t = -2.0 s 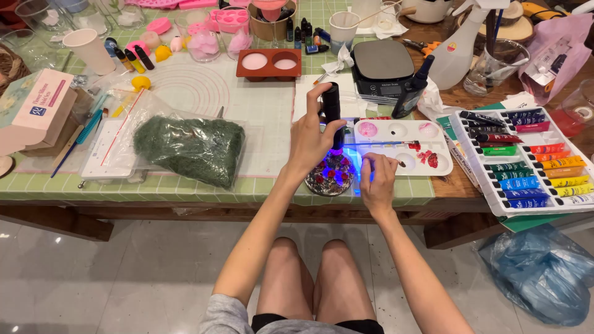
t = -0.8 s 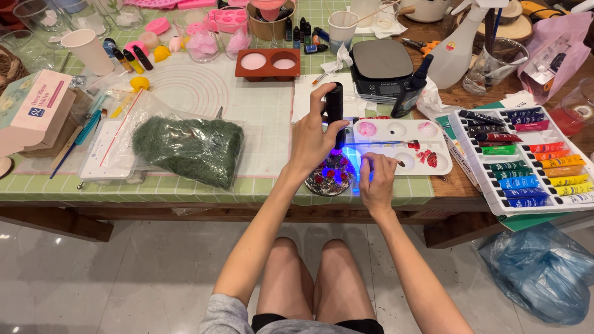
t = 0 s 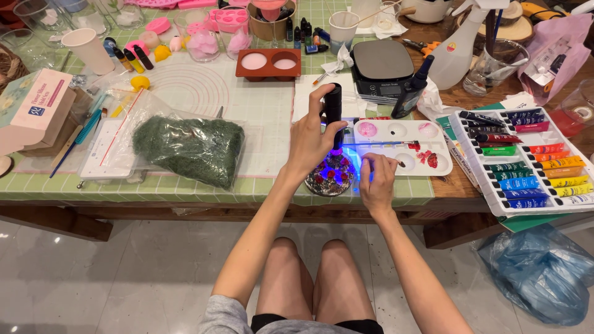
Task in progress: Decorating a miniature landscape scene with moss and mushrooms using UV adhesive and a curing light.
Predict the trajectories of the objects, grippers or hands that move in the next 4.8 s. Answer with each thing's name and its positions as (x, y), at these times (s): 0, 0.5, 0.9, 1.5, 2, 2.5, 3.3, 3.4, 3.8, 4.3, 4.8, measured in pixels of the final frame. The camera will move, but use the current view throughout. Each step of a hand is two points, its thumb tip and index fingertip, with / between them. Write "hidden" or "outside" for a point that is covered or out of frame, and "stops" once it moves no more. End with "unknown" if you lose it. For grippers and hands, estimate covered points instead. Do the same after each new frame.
black UV flashlight: (333, 114) (340, 114) (337, 115) (324, 115) (319, 120) (318, 120) (317, 121) (316, 121) (314, 121) (315, 122) (320, 120)
left hand: (345, 122)/(327, 86) (350, 123)/(335, 87) (348, 124)/(333, 88) (335, 122)/(316, 87) (329, 126)/(312, 92) (329, 128)/(311, 94) (328, 127)/(310, 93) (328, 127)/(309, 94) (325, 127)/(307, 95) (325, 128)/(309, 96) (331, 127)/(319, 93)

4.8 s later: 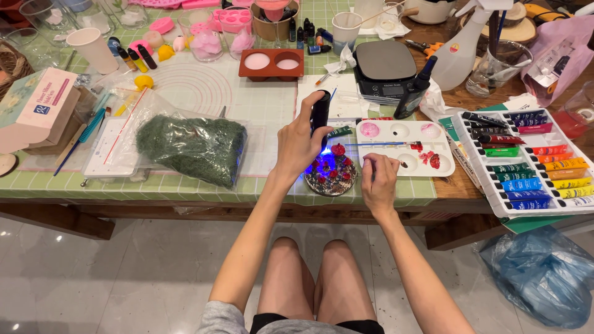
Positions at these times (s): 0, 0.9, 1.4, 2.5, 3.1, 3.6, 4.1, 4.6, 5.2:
black UV flashlight: (320, 120) (319, 120) (315, 117) (313, 118) (317, 119) (314, 114) (309, 114) stops
left hand: (331, 126)/(318, 93) (330, 127)/(315, 93) (326, 125)/(310, 91) (324, 125)/(307, 93) (327, 126)/(310, 93) (325, 120)/(305, 87) (318, 117)/(296, 86) (319, 120)/(295, 87) (320, 124)/(300, 91)
right hand: (366, 161)/(366, 158) (368, 160)/(367, 158) (361, 157)/(361, 142) (387, 156)/(391, 141) (378, 152)/(382, 143) (372, 153)/(378, 142) (372, 153)/(377, 142) (368, 153)/(371, 143) (366, 151)/(369, 142)

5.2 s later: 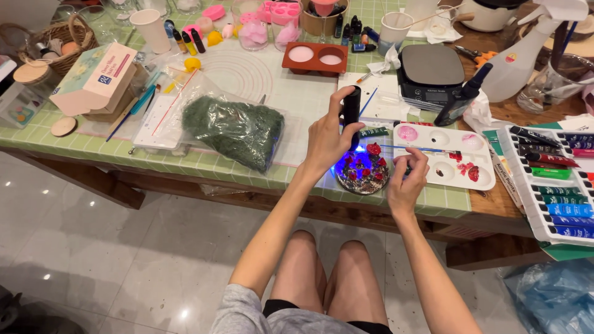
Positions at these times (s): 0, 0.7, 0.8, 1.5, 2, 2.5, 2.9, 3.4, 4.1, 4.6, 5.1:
black UV flashlight: (352, 117) (365, 121) (365, 122) (370, 124) (360, 124) (359, 124) (356, 125) (347, 132) (347, 133) (346, 132) (353, 134)
left hand: (361, 124)/(348, 88) (374, 131)/(368, 97) (373, 131)/(368, 97) (377, 134)/(377, 101) (369, 134)/(361, 98) (371, 136)/(360, 98) (368, 136)/(354, 99) (357, 141)/(338, 110) (356, 141)/(333, 114) (358, 141)/(336, 112) (363, 145)/(350, 116)

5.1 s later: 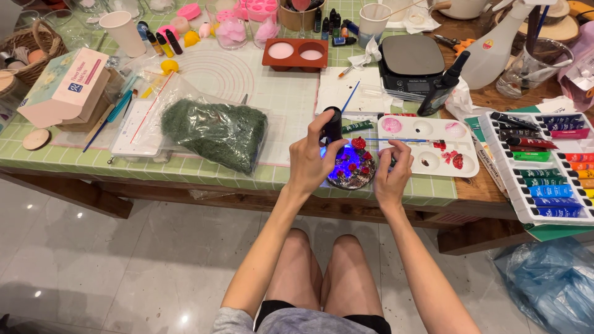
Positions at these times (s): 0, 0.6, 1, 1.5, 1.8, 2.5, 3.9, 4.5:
left hand: (344, 140)/(329, 112) (345, 140)/(328, 110) (343, 139)/(325, 110) (338, 141)/(316, 114) (340, 141)/(317, 113) (338, 140)/(317, 114) (343, 136)/(322, 105) (347, 135)/(330, 102)

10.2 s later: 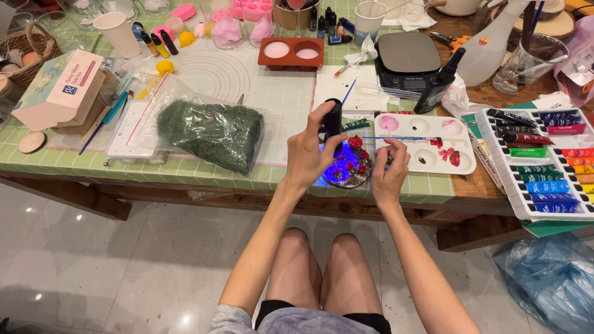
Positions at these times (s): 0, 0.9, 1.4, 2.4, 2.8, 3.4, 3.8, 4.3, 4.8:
black UV flashlight: (332, 123) (333, 124) (338, 124) (342, 124) stops
left hand: (344, 135)/(328, 103) (344, 135)/(328, 103) (350, 136)/(334, 103) (353, 137)/(339, 104) stops

